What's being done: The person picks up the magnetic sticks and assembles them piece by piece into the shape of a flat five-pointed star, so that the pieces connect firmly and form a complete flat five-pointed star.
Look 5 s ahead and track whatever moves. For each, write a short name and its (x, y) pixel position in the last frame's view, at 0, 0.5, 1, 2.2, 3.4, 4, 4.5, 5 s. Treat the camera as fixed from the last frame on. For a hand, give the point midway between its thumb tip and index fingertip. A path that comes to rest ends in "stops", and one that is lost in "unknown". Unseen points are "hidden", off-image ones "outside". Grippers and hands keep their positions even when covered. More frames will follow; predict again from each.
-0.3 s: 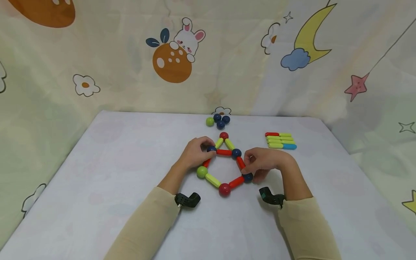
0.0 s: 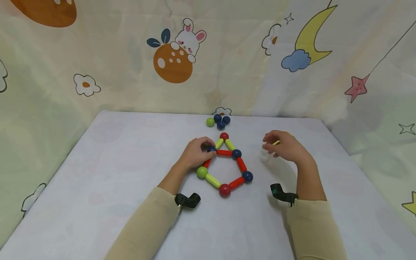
yellow-green magnetic stick: (276, 146) (275, 146) (275, 149) (268, 139) (249, 155) stops
right hand: (265, 146) (277, 147) (274, 150) (268, 139) (248, 157) (249, 154) (260, 149) (289, 149)

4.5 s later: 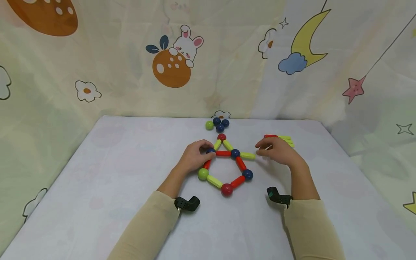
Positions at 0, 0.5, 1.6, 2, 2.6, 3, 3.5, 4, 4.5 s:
light blue magnetic stick: (284, 150) (284, 151) (279, 150) (275, 149) (267, 158) (260, 163) (257, 167) stops
right hand: (259, 151) (287, 150) (281, 152) (277, 151) (268, 159) (262, 164) (258, 167) (258, 161) (260, 146)

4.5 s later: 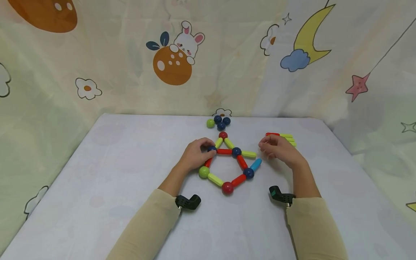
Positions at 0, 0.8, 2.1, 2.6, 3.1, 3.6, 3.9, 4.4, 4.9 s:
dark blue magnetic ball: (222, 126) (222, 126) (222, 128) (222, 127) (227, 123) (233, 125) (236, 128) (245, 133) (252, 144)
right hand: (261, 144) (238, 124) (223, 126) (224, 124) (228, 119) (236, 120) (239, 124) (247, 129) (254, 140)

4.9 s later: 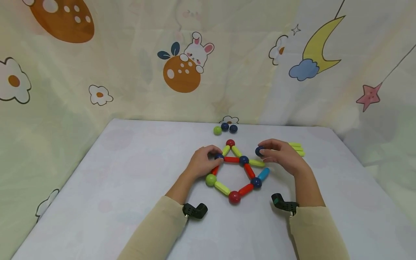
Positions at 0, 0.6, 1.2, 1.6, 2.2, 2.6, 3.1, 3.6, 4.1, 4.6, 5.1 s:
yellow-green magnetic stick: (257, 163) (257, 163) (257, 163) (257, 163) (256, 162) (253, 160) (249, 153) (244, 151) (243, 151) (239, 150) (234, 150)
light blue magnetic stick: (263, 174) (263, 174) (263, 174) (263, 174) (262, 172) (262, 169) (258, 159) (254, 156) (254, 155) (250, 154) (246, 152)
dark blue magnetic ball: (260, 152) (269, 155) (271, 164) (269, 164) (268, 164) (264, 159) (258, 150) (252, 147) (252, 147) (247, 145) (242, 144)
right hand: (261, 148) (270, 152) (273, 161) (272, 162) (271, 161) (269, 158) (264, 152) (255, 152) (256, 154) (251, 153) (248, 155)

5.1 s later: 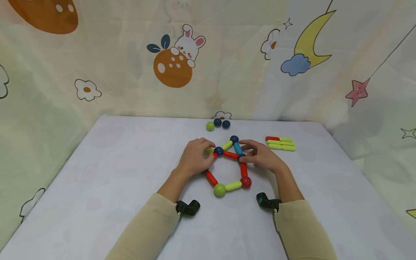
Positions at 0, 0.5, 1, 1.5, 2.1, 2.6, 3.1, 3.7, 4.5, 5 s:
dark blue magnetic ball: (234, 139) (227, 140) (224, 138) stops
yellow-green magnetic stick: (275, 147) (275, 147) (275, 147) (274, 146) (274, 146) (274, 149) (273, 148) (265, 146) (249, 156) (249, 157)
right hand: (241, 151) (238, 152) (239, 151) (258, 141) (276, 147) (276, 150) (273, 149) (263, 147) (248, 158) (248, 158)

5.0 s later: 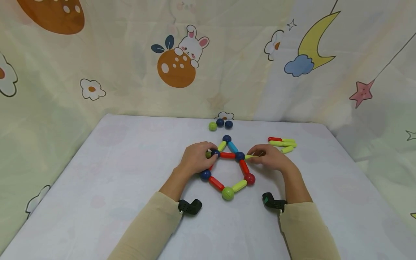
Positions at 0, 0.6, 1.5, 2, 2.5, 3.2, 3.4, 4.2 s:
yellow-green magnetic stick: (288, 149) (287, 151) (285, 153) (283, 149) (278, 148) (272, 156) (269, 159) (260, 172)
right hand: (250, 158) (269, 145) (289, 154) (287, 151) (283, 149) (276, 154) (272, 157) (263, 170)

